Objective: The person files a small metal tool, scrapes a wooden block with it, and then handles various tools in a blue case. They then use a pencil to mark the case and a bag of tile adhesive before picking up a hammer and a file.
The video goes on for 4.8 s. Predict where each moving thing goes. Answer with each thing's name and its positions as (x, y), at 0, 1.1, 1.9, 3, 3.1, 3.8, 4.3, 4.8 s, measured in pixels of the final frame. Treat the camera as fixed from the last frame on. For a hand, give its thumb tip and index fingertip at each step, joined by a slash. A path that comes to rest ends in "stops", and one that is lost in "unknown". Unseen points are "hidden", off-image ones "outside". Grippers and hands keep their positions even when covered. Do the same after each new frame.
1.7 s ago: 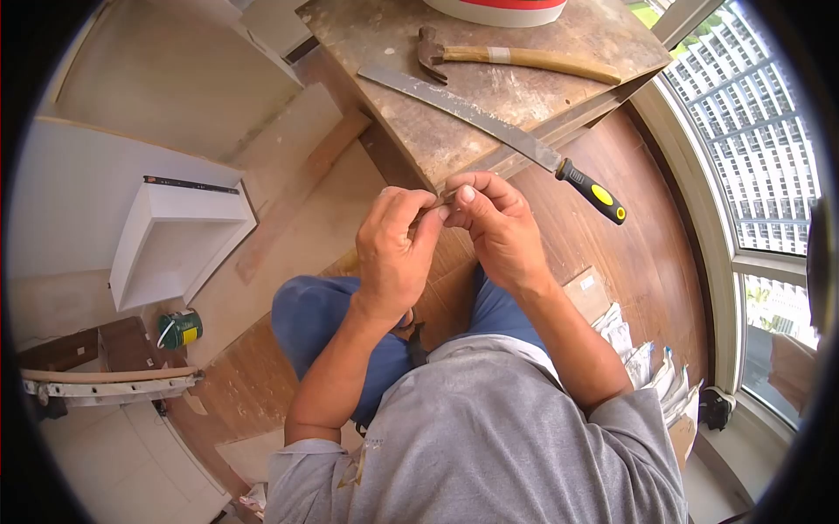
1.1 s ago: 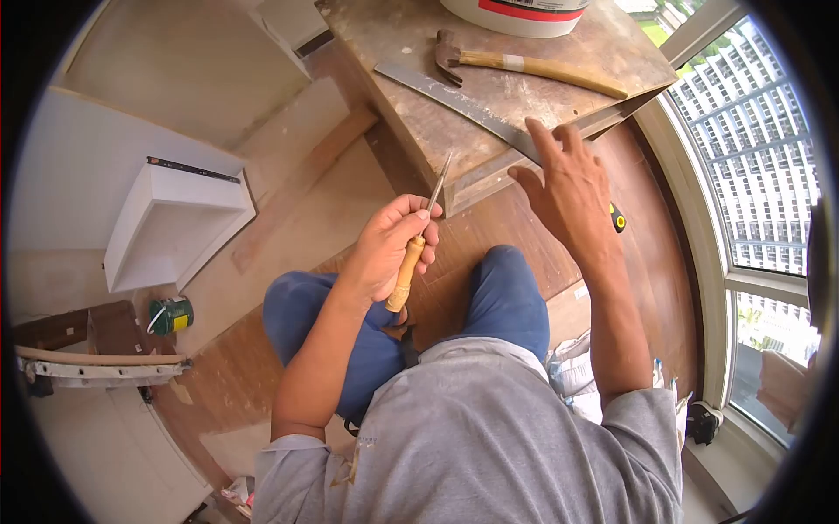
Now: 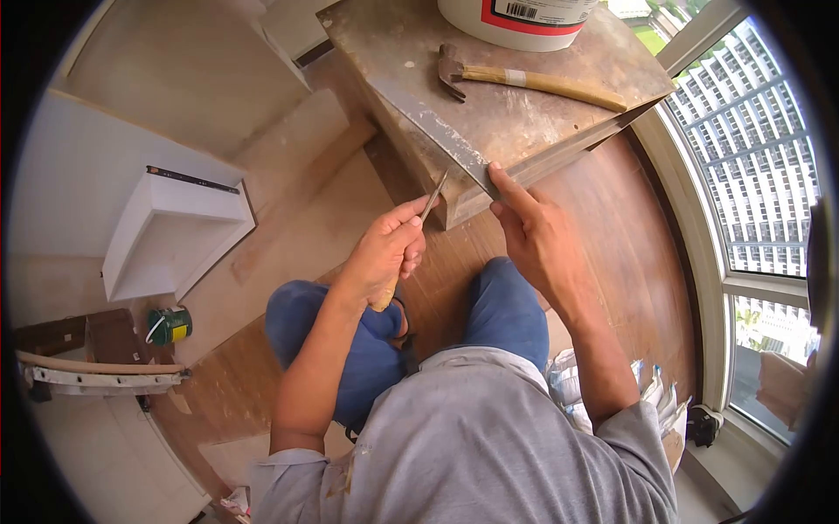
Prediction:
flat file with black and yellow handle: (486, 177) (482, 200) (485, 181) (478, 184) (479, 171) (485, 222) (485, 179) (477, 170)
right hand: (503, 206)/(494, 163) (499, 233)/(497, 188) (505, 224)/(506, 178) (495, 213)/(492, 175) (495, 207)/(493, 167) (506, 265)/(507, 225) (504, 212)/(503, 170) (495, 205)/(491, 166)

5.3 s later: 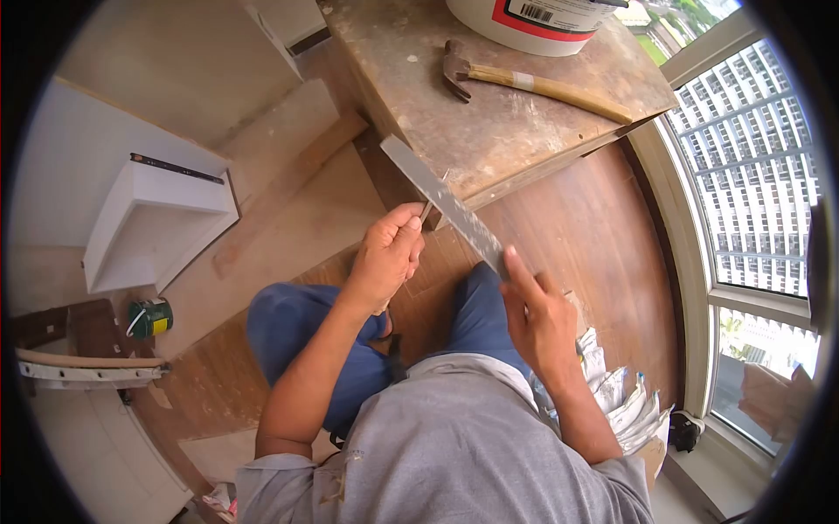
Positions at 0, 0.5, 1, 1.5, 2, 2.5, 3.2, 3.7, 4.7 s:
small wooden-handled metal tool: (414, 236) (410, 246) (415, 237) (413, 238) (413, 237) (411, 238) (418, 230) (422, 222) (444, 227)
flat file with black and yellow handle: (486, 246) (508, 273) (489, 229) (488, 173) (477, 171) (485, 229) (482, 179) (509, 156) (542, 155)
left hand: (416, 212)/(433, 209) (419, 213)/(437, 210) (422, 212)/(437, 205) (419, 213)/(436, 207) (420, 210)/(438, 204) (417, 212)/(435, 208) (423, 214)/(439, 207) (426, 214)/(433, 197) (443, 226)/(444, 212)
right hand: (509, 283)/(511, 247) (518, 308)/(526, 273) (509, 277)/(514, 238) (505, 214)/(510, 171) (494, 207)/(496, 166) (505, 266)/(507, 229) (502, 214)/(502, 175) (531, 184)/(527, 152) (497, 190)/(484, 174)

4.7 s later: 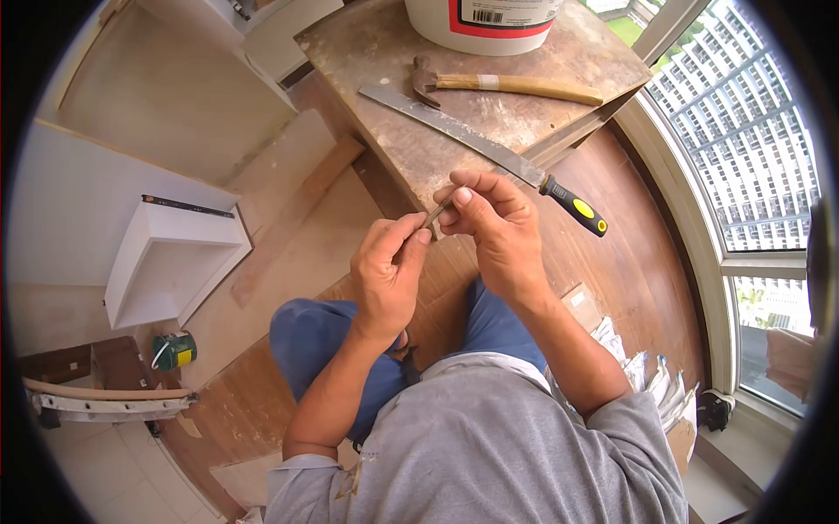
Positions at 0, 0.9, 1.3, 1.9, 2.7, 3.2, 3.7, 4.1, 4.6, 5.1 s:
small wooden-handled metal tool: (422, 228) (418, 248) (435, 306) (465, 316) hidden hidden hidden outside outside outside
left hand: (422, 228)/(422, 215) (418, 228)/(425, 225) (440, 290)/(438, 293) (440, 132)/(433, 108) unknown
right hand: (462, 187)/(451, 175) (456, 214)/(452, 194) (455, 273)/(430, 274) (479, 277)/(464, 283) unknown

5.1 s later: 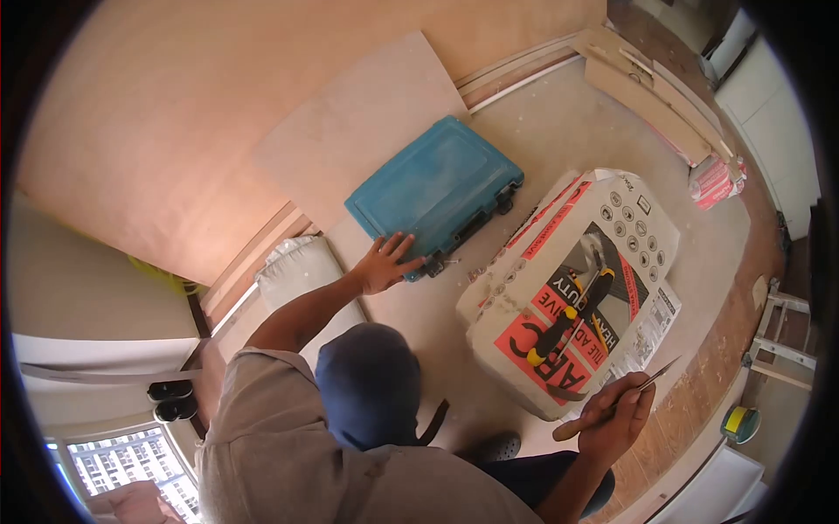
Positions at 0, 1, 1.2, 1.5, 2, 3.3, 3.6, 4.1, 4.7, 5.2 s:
small wooden-handled metal tool: (613, 406) (604, 432) (593, 425) (597, 420) (599, 419) (633, 462) (628, 462) (644, 352) (589, 399) (546, 410)
blue plastic tool case: (435, 196) (393, 179) (400, 166) stops
reddish-brown sharpening block: hidden hidden hidden hidden hidden hidden (415, 131) (497, 283) (533, 402) (484, 389)
left hand: (401, 275)/(423, 249) (326, 166)/(313, 157) (375, 209)/(374, 197) (378, 216)/(381, 205) (379, 204)/(379, 195) (424, 168)/(420, 160) (416, 137)/(408, 135) (504, 253)/(508, 248) (543, 374)/(549, 387) (467, 374)/(494, 397)
right hand: (639, 383)/(627, 373) (630, 415)/(628, 394) (625, 408)/(625, 385) (624, 403)/(624, 383) (628, 401)/(628, 381) (661, 455)/(665, 436) (658, 449)/(658, 431) (640, 327)/(635, 328) (593, 361)/(579, 362) (541, 403)/(542, 377)

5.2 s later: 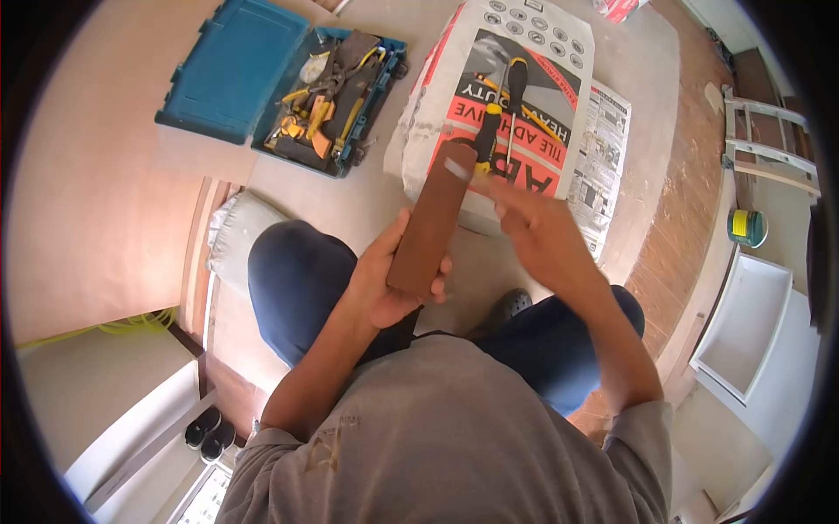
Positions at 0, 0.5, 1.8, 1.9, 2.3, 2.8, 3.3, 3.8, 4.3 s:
small wooden-handled metal tool: (514, 210) (482, 246) (480, 270) (509, 223) (508, 225) (478, 261) (513, 210) (476, 255) (500, 217)
reddish-brown sharpening block: (431, 219) (416, 227) stops
left hand: (402, 209)/(449, 225) (387, 215)/(426, 229) (388, 222)/(420, 226) (387, 223)/(419, 228) (388, 225)/(416, 236) (386, 221)/(422, 232) (391, 215)/(418, 222) stops
right hand: (503, 202)/(489, 174) (479, 237)/(462, 210) (499, 209)/(502, 190) (489, 234)/(478, 214) (487, 217)/(476, 198) (477, 237)/(468, 224) (490, 205)/(491, 198) (470, 243)/(466, 239) (480, 224)/(478, 222)

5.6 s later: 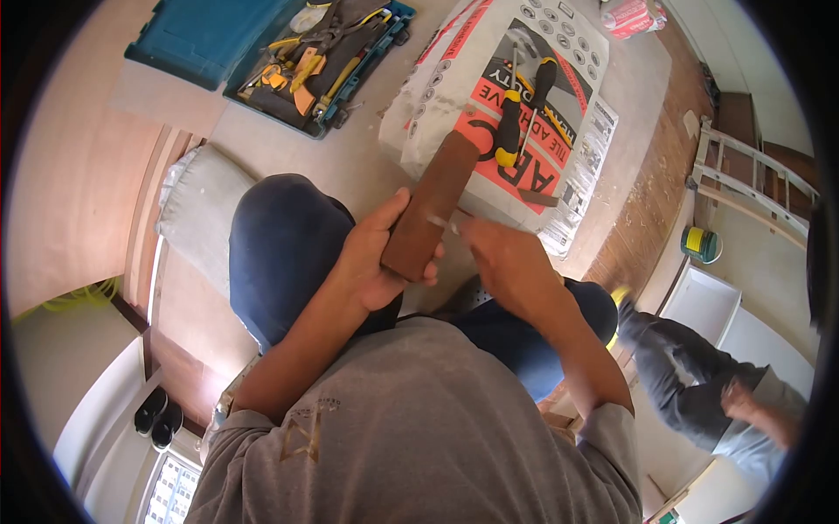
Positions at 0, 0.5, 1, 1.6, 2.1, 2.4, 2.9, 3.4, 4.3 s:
small wooden-handled metal tool: (493, 248) (520, 206) (499, 248) (502, 235) (494, 223) (503, 227) (520, 216) (496, 232) (504, 218)
right hand: (484, 228)/(475, 217) (494, 205)/(492, 192) (482, 225)/(477, 220) (479, 221)/(484, 219) (477, 207)/(481, 209) (488, 217)/(489, 217) (488, 198)/(499, 195) (488, 227)/(476, 207) (488, 215)/(491, 212)

